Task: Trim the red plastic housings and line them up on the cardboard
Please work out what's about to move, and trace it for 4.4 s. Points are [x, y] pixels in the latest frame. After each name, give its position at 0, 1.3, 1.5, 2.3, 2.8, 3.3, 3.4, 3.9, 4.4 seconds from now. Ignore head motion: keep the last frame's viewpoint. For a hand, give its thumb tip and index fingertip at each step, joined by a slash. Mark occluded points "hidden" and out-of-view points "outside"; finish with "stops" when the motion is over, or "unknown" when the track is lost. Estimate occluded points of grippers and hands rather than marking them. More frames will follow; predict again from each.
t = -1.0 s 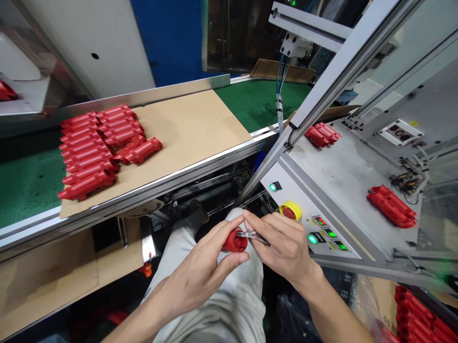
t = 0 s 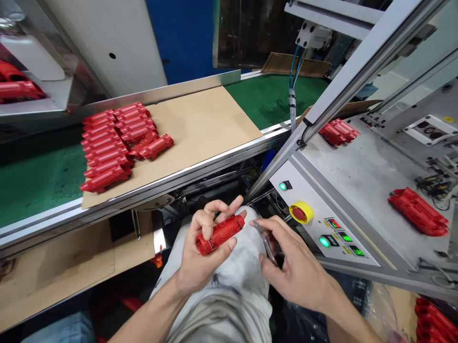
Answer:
small metal cutting pliers: [266, 242] [260, 240] [260, 239] [262, 238] [274, 238] [272, 240] [272, 240] [270, 238] [282, 226]
red plastic housing: [220, 233] [225, 248] [226, 247] [230, 249] [232, 246] [236, 249] [237, 249] [237, 247] [236, 241]
left hand: [232, 238]/[209, 240] [237, 242]/[219, 266] [236, 241]/[221, 264] [242, 249]/[219, 269] [244, 248]/[224, 267] [246, 248]/[229, 272] [245, 248]/[229, 272] [245, 246]/[229, 270] [248, 242]/[231, 262]
right hand: [265, 251]/[252, 219] [261, 246]/[251, 219] [261, 242]/[251, 220] [266, 240]/[259, 225] [273, 242]/[271, 219] [270, 243]/[267, 219] [270, 243]/[267, 220] [270, 240]/[266, 222] [272, 233]/[270, 213]

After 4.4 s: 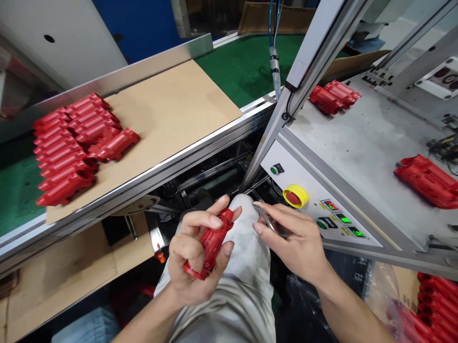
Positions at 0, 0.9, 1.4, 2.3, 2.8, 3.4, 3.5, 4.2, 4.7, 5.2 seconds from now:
small metal cutting pliers: [266, 219] [249, 232] [263, 221] [251, 230] [228, 235] [238, 232] [242, 242] [231, 251] [234, 246] [231, 250]
red plastic housing: [210, 244] [214, 251] [213, 250] [194, 226] [187, 229] [190, 230] [191, 228] stops
left hand: [226, 242]/[202, 270] [226, 242]/[204, 277] [227, 244]/[201, 276] [182, 220]/[202, 198] [180, 228]/[199, 202] [179, 225]/[199, 201] [179, 222]/[200, 200] [184, 227]/[199, 201] [184, 224]/[199, 201] [186, 230]/[200, 201]
right hand: [256, 228]/[251, 206] [253, 234]/[244, 215] [252, 231]/[248, 213] [236, 248]/[236, 244] [207, 254]/[218, 246] [217, 255]/[218, 245] [228, 253]/[219, 239] [237, 249]/[224, 227] stops

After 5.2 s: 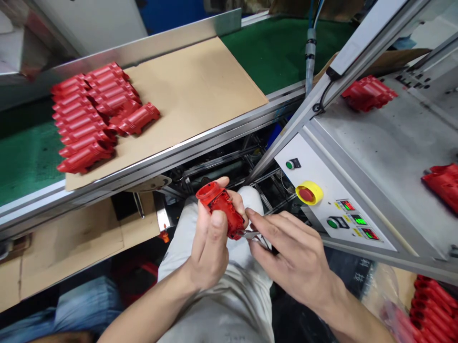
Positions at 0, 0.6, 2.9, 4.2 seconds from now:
small metal cutting pliers: [253, 235] [255, 235] hidden [152, 108]
red plastic housing: [222, 209] [220, 206] hidden [86, 156]
red plastic housing: [125, 115] [125, 115] [125, 115] [139, 127]
left hand: [215, 210]/[227, 183] [214, 204]/[225, 183] [129, 126]/[124, 115] [122, 115]/[126, 113]

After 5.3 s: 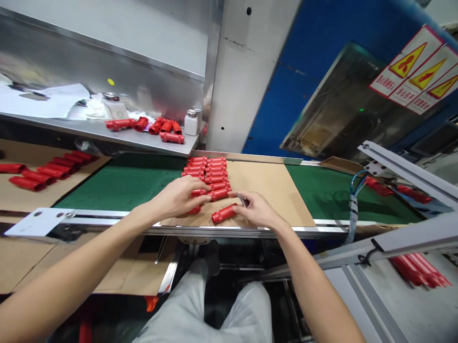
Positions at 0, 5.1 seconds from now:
left hand: [210, 198]/[210, 192] [332, 308]/[343, 314]
right hand: [232, 205]/[229, 197] outside

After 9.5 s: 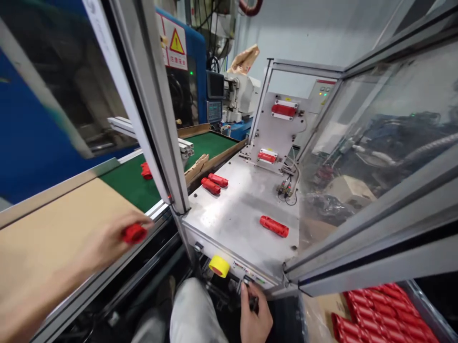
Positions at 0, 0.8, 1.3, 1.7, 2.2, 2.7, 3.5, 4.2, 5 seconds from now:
small metal cutting pliers: [252, 299] [254, 296] [233, 307] [207, 319] outside outside outside outside outside
red plastic housing: hidden [193, 244] [166, 322] [148, 336] outside outside outside outside outside

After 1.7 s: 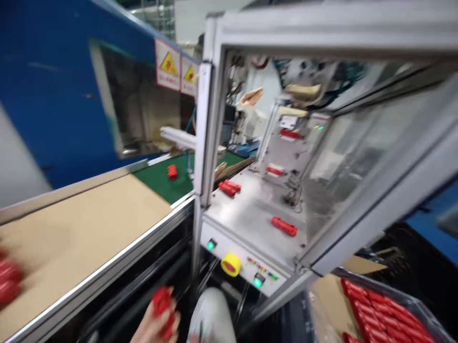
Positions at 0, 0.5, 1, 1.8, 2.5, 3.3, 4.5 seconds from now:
small metal cutting pliers: [226, 297] [191, 299] [177, 315] [185, 306] [182, 310] [185, 306] [197, 307]
red plastic housing: [171, 308] [153, 308] [140, 306] [143, 326] [144, 334] [145, 331] [149, 339]

